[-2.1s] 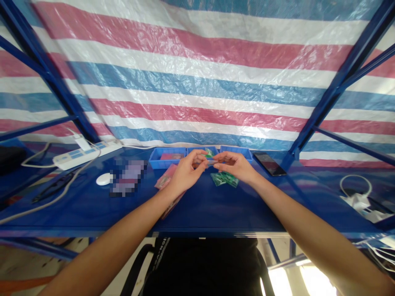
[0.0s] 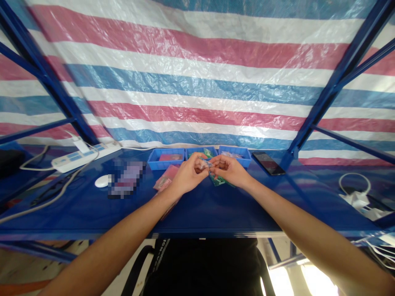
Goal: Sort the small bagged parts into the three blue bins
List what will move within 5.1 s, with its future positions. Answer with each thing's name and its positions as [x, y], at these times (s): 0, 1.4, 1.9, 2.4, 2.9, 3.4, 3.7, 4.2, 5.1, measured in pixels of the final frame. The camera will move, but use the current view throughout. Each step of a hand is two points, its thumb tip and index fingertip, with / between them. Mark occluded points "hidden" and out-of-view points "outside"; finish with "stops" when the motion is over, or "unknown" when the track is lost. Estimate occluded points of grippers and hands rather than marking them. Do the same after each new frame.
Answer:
small clear parts bag: [206, 165] [228, 154] hidden hidden hidden hidden hidden hidden hidden
small green parts bag: [217, 181] [213, 182] [209, 169] [210, 171] [211, 172] [210, 171] stops
left hand: [209, 172]/[208, 159] [217, 189]/[219, 179] [208, 172]/[213, 164] [212, 168]/[211, 161] [212, 169]/[210, 157] stops
right hand: [210, 171]/[211, 165] [232, 153]/[232, 150] [220, 160]/[219, 159] [213, 169]/[214, 164] [213, 170]/[213, 164] [213, 170]/[211, 163] [212, 171]/[211, 163] [214, 164]/[217, 160] [212, 172]/[213, 163]

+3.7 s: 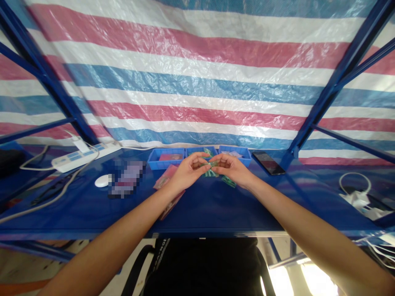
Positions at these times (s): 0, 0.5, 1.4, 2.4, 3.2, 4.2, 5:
small green parts bag: [210, 171] [211, 166] [211, 168] [208, 162] [213, 161] [196, 154] [200, 154]
left hand: [212, 168]/[210, 158] [211, 165]/[208, 157] [212, 167]/[210, 156] [209, 163]/[208, 158] [211, 166]/[209, 160] [195, 156]/[196, 150] [205, 167]/[207, 161]
right hand: [212, 170]/[211, 163] [214, 163]/[217, 160] [212, 171]/[213, 163] [215, 161]/[215, 159] [214, 163]/[219, 160] [212, 166]/[211, 164] [218, 176]/[214, 171]

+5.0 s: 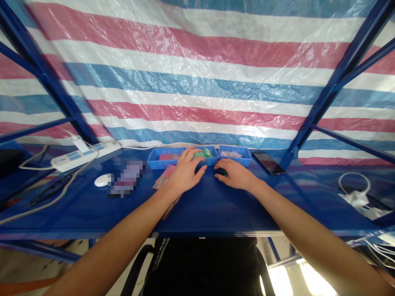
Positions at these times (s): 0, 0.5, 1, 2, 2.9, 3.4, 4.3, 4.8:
small green parts bag: [221, 172] [219, 165] [211, 161] [211, 163] [213, 166] [212, 162] [212, 161] [209, 160]
left hand: [205, 167]/[207, 161] [212, 173]/[213, 156] [210, 166]/[210, 151] [215, 172]/[213, 156] [212, 173]/[216, 162] [210, 164]/[209, 152] [213, 169]/[210, 153] [209, 162]/[207, 154]
right hand: [218, 176]/[214, 170] [215, 169]/[212, 160] [213, 169]/[215, 160] [216, 163]/[216, 157] [216, 162]/[216, 156] [215, 162]/[220, 168] [215, 163]/[214, 156] [221, 151]/[217, 162]

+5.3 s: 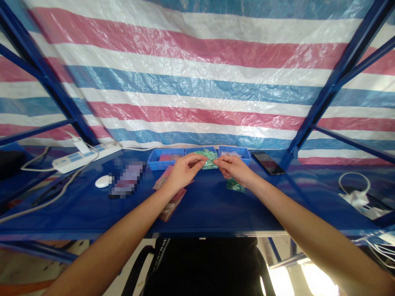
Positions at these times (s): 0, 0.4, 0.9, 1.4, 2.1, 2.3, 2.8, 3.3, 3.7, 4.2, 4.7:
small green parts bag: [209, 160] [201, 153] [201, 153] [201, 153] hidden hidden hidden hidden hidden hidden hidden
small green parts bag: [235, 184] [235, 184] [236, 184] [222, 184] [210, 165] [210, 165] [209, 166] [210, 162] [211, 168] [209, 164] [212, 166]
left hand: [206, 162]/[207, 159] [198, 166]/[195, 151] [201, 164]/[201, 151] [212, 174]/[216, 171] [210, 169]/[209, 156] [210, 168]/[208, 157] [211, 169]/[213, 165] [213, 171]/[211, 156] [214, 177]/[216, 164] [206, 162]/[207, 154] [213, 174]/[215, 166]
right hand: [215, 161]/[218, 166] [214, 160]/[214, 165] [226, 187]/[233, 177] [226, 193]/[218, 177] [213, 172]/[212, 160] [213, 171]/[214, 160] [215, 162]/[213, 163] [214, 162]/[221, 168] [214, 164]/[220, 169] [214, 162]/[217, 162] [215, 162]/[215, 157]

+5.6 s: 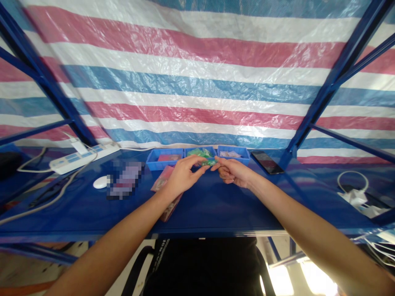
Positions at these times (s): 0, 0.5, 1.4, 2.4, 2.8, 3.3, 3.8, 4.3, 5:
small green parts bag: [208, 160] [209, 161] [201, 153] [201, 153] hidden hidden hidden hidden hidden
pink bag of metal parts: [159, 184] [159, 184] hidden [174, 203] [177, 200] [194, 198] [197, 194] stops
stack of red bags: [168, 172] [168, 172] [168, 172] [191, 177] [196, 179] [217, 181] stops
left hand: [208, 167]/[208, 162] [205, 163]/[206, 157] [201, 159]/[201, 152] [192, 195]/[192, 173] [191, 192]/[197, 174] [215, 193]/[223, 179] [192, 161]/[193, 158] [186, 160]/[191, 158] [188, 161]/[194, 159]
right hand: [215, 157]/[216, 169] [214, 161]/[217, 165] [211, 164]/[213, 168] [210, 167]/[211, 170] [215, 163]/[215, 164] [231, 156]/[225, 150] [231, 158]/[223, 152] [227, 159]/[218, 153] [224, 160]/[217, 156]

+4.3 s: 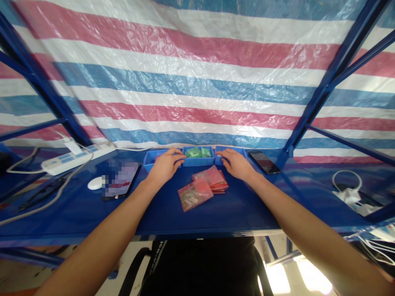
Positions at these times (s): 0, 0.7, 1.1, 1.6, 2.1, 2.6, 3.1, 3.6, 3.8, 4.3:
pink bag of metal parts: [195, 195] [195, 195] [195, 195] [193, 195] [192, 195] [199, 178] [204, 168] [203, 166] [204, 166] [207, 163]
stack of red bags: [212, 180] [212, 180] [209, 183] stops
left hand: [183, 160]/[188, 158] [186, 161]/[191, 159] [193, 163]/[198, 162] [197, 166]/[199, 166] [194, 186]/[199, 177] [198, 170]/[198, 163] [202, 167]/[201, 163] [199, 163]/[198, 163] [198, 162]/[196, 159] [208, 172]/[207, 166]
right hand: [224, 159]/[215, 154] [221, 161]/[215, 156] [205, 199]/[198, 181] [204, 206]/[195, 188] [204, 203]/[195, 188] [206, 173]/[205, 163] [210, 164]/[212, 154] [211, 163]/[213, 156] [211, 162]/[214, 156] [208, 166]/[208, 163]

